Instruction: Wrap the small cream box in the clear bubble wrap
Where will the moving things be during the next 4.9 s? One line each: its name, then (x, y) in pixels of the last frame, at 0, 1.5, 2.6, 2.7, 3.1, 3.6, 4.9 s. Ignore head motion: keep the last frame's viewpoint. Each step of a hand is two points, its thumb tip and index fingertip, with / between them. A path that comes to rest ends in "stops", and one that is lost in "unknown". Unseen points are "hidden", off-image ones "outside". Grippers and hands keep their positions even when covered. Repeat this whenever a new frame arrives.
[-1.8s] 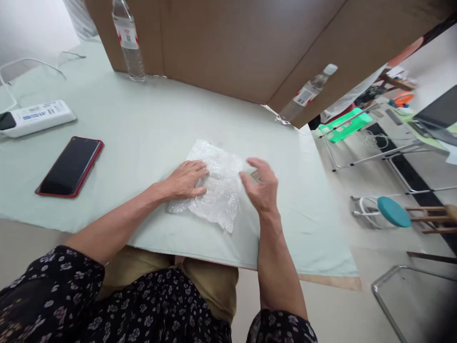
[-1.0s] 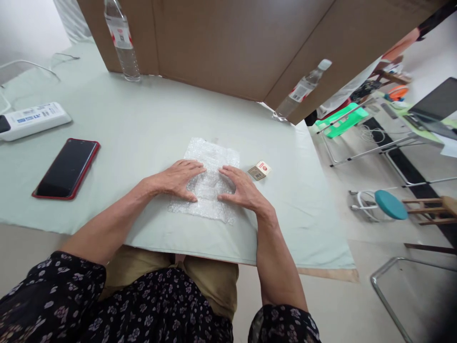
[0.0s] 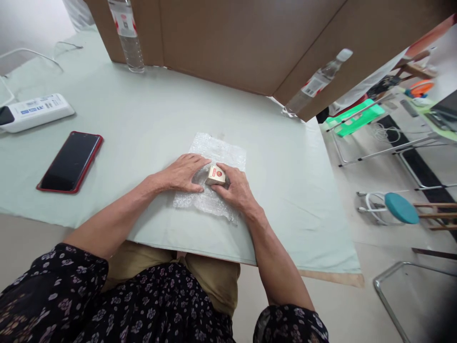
clear bubble wrap sheet: (211, 176) (212, 176) (217, 162) (217, 162) (217, 163) (217, 165) (212, 162)
left hand: (202, 189)/(212, 164) (201, 172)/(210, 164) (212, 172)/(206, 175) (212, 172)/(206, 175) (209, 173)/(204, 175) (209, 175)/(204, 176) (196, 167)/(182, 170)
right hand: (213, 185)/(215, 166) (211, 215)/(213, 213) (222, 177)/(226, 171) (227, 175)/(227, 174) (225, 173)/(226, 177) (224, 176)/(225, 179) (205, 182)/(204, 175)

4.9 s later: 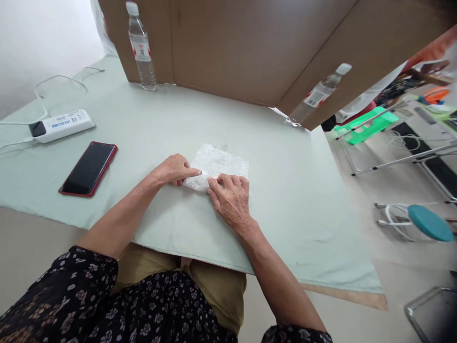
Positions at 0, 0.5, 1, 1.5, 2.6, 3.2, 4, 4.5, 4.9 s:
clear bubble wrap sheet: (216, 170) (222, 167) (228, 169) (231, 178) (221, 170) (221, 170) (224, 173) (226, 178) (220, 195)
left hand: (201, 174)/(188, 177) (210, 175)/(203, 175) (208, 183)/(218, 184) (216, 187)/(220, 185) (215, 189)/(221, 183) (220, 187)/(215, 184) (219, 187)/(224, 183) (217, 185)/(217, 174) (218, 190)/(218, 183)
right hand: (210, 188)/(209, 182) (210, 188)/(210, 179) (220, 192)/(214, 190) (244, 192)/(250, 187) (225, 187)/(224, 172) (224, 192)/(227, 167) (231, 168)/(236, 164) (222, 171)/(222, 174) (224, 192)/(214, 185)

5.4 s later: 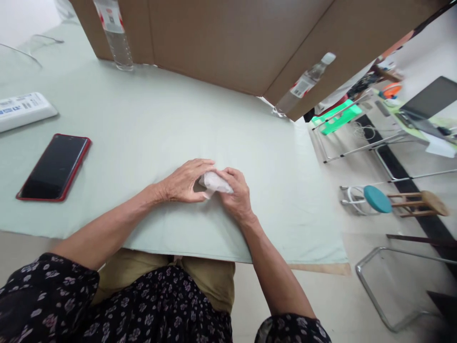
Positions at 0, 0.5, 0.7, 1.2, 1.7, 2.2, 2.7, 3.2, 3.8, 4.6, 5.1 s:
clear bubble wrap sheet: (215, 184) (212, 182) (212, 183) (210, 188) (211, 189) (207, 188) (211, 191) (208, 190) (204, 186) (205, 184) (209, 184)
left hand: (205, 192)/(217, 173) (209, 188)/(214, 178) (209, 189)/(216, 178) (209, 195)/(217, 183) (210, 194)/(214, 185) (209, 187)/(213, 183) (210, 191)/(215, 187) (212, 183)/(213, 184) (210, 174)/(211, 178) (206, 180)/(212, 176) (204, 180)/(211, 176)
right hand: (218, 183)/(213, 172) (219, 187)/(213, 179) (214, 190)/(213, 180) (217, 184)/(216, 190) (218, 179)/(214, 184) (208, 189)/(210, 185) (219, 179)/(215, 183) (217, 182)/(212, 183) (202, 196)/(204, 179) (208, 191)/(206, 179) (204, 194)/(213, 170)

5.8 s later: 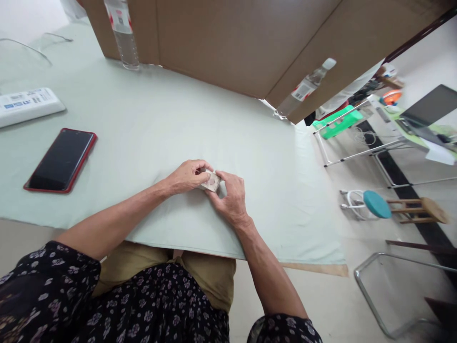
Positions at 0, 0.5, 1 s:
left hand: (207, 177)/(213, 175) (207, 176)/(211, 174) (204, 167)/(206, 167)
right hand: (209, 188)/(214, 172) (208, 188)/(212, 172) (218, 185)/(219, 173)

